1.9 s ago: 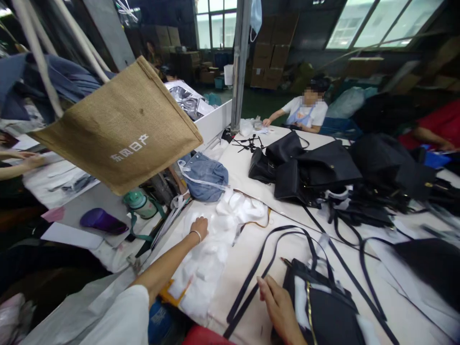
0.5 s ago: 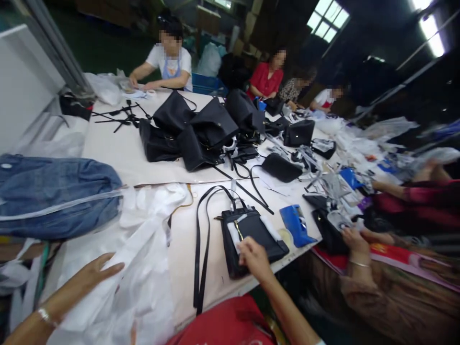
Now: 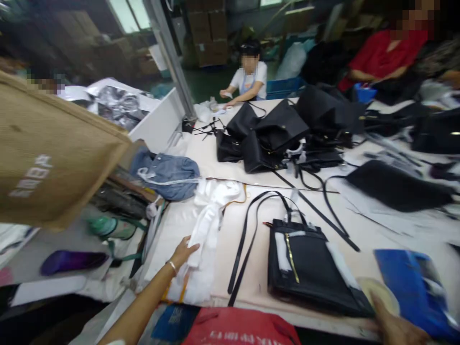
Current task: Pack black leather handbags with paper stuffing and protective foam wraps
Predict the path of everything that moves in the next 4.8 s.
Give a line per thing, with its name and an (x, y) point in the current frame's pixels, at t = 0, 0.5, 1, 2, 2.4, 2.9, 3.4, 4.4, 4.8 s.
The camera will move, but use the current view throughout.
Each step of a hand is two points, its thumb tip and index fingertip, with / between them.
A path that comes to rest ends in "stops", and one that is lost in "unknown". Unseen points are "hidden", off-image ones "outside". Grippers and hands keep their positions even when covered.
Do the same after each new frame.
black leather handbag with long straps: (310, 268) (310, 268) (310, 268) (310, 268) (310, 268) (310, 268) (299, 259) (281, 252) (281, 252)
translucent protective strap sleeve: hidden (192, 238) (194, 240) (194, 259) (202, 260) (211, 256) (202, 244) (208, 241) (208, 241)
left hand: (198, 246)/(193, 239) (188, 248)/(191, 251) (191, 249)/(195, 250) (203, 234)/(208, 229) (216, 254)/(222, 248) (218, 256)/(217, 255) (208, 241)/(208, 245) (213, 238)/(211, 239) (212, 237)/(211, 238)

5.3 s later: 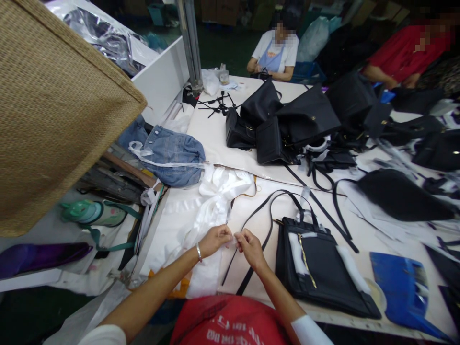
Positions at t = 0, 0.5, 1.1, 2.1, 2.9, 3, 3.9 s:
black leather handbag with long straps: (321, 265) (321, 265) (321, 268) (324, 265) (334, 265) (336, 263) (346, 268)
translucent protective strap sleeve: (229, 242) (228, 239) (222, 235) (229, 239) (256, 234) (261, 236) (274, 241)
left hand: (233, 238)/(230, 238) (228, 234)/(227, 238) (224, 230)/(221, 234) (232, 233)/(230, 237) (260, 231)/(258, 234) (266, 231)/(263, 235) (279, 239)/(276, 240)
right hand: (239, 234)/(240, 242) (236, 239)/(235, 244) (230, 264)/(230, 263) (253, 244)/(257, 245) (282, 248)/(275, 241) (286, 249)/(279, 243) (298, 255)/(293, 254)

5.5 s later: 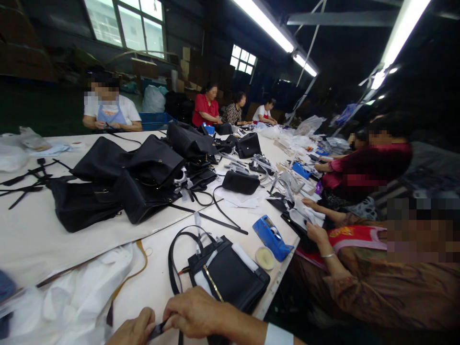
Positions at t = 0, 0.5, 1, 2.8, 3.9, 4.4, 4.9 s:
black leather handbag with long straps: (229, 275) (229, 271) (228, 269) outside stops
right hand: (169, 326)/(165, 320) (177, 319)/(173, 312) (172, 329)/(169, 302) outside outside outside outside

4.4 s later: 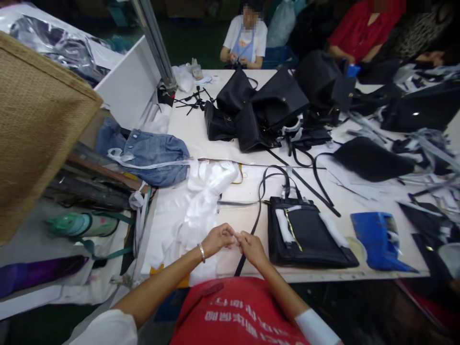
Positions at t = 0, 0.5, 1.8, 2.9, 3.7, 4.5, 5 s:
black leather handbag with long straps: (306, 232) (306, 232) (305, 226) (303, 217) (307, 212) (315, 207) (322, 204)
translucent protective strap sleeve: (231, 241) (230, 239) (211, 234) (218, 230) (222, 233) (223, 234) (238, 234)
left hand: (236, 242)/(234, 236) (231, 235)/(230, 235) (216, 230)/(215, 232) (219, 226)/(220, 229) (225, 235)/(226, 226) (228, 233)/(226, 232) (242, 234)/(240, 234)
right hand: (237, 234)/(239, 247) (239, 238)/(237, 240) (248, 236)/(245, 236) (253, 230)/(252, 234) (255, 230)/(254, 234) (252, 232)/(251, 234) (244, 238)/(242, 232)

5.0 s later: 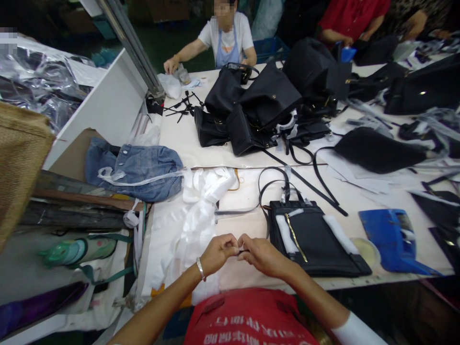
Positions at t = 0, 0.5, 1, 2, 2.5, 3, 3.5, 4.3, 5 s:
black leather handbag with long straps: (313, 238) (314, 236) (311, 233) (304, 233) (302, 228) (323, 255) (366, 309) (344, 276) (349, 296)
translucent protective strap sleeve: (236, 212) (236, 212) (236, 212) (223, 212) (232, 233) (260, 252) (326, 296) outside (263, 308)
translucent protective strap sleeve: (234, 252) (212, 244) (212, 233) (222, 218) (228, 239) (253, 261) (310, 310) outside (272, 326)
left hand: (238, 252)/(236, 253) (239, 242)/(239, 244) (244, 231)/(243, 234) (249, 207)/(250, 207) (215, 210)/(213, 198) (216, 205)/(215, 192) (236, 203)/(232, 192) outside (269, 313)/(266, 313)
right hand: (241, 256)/(239, 249) (248, 244)/(249, 245) (253, 237)/(251, 234) (254, 209)/(252, 207) (257, 243)/(253, 243) unknown

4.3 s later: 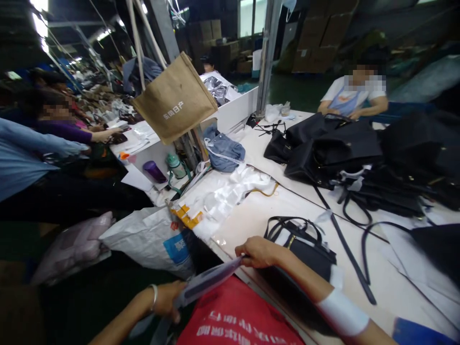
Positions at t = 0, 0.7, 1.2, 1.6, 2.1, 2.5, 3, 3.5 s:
black leather handbag with long straps: (300, 268) (291, 269) (292, 262) (295, 258) (304, 252) (310, 253) (309, 246) (311, 246)
translucent protective strap sleeve: (210, 276) (233, 240) (238, 234) (246, 229) (265, 221) (267, 218) (267, 215) (279, 215)
translucent protective strap sleeve: (207, 286) (233, 242) (237, 234) (246, 230) (266, 221) (268, 217) (269, 214) (280, 215)
left hand: (188, 314)/(197, 288) (237, 234)/(234, 237) (239, 226)/(237, 232) (246, 221)/(244, 227) (265, 212)/(263, 217) (268, 210)/(265, 215) (268, 208)/(265, 212) (278, 206)/(275, 211)
right hand: (243, 263)/(240, 258) (265, 240)/(266, 240) (259, 233)/(260, 233) (265, 230)/(265, 231) (276, 226)/(276, 226) (291, 217)/(280, 211) (282, 212)/(279, 214) (290, 213)/(287, 214)

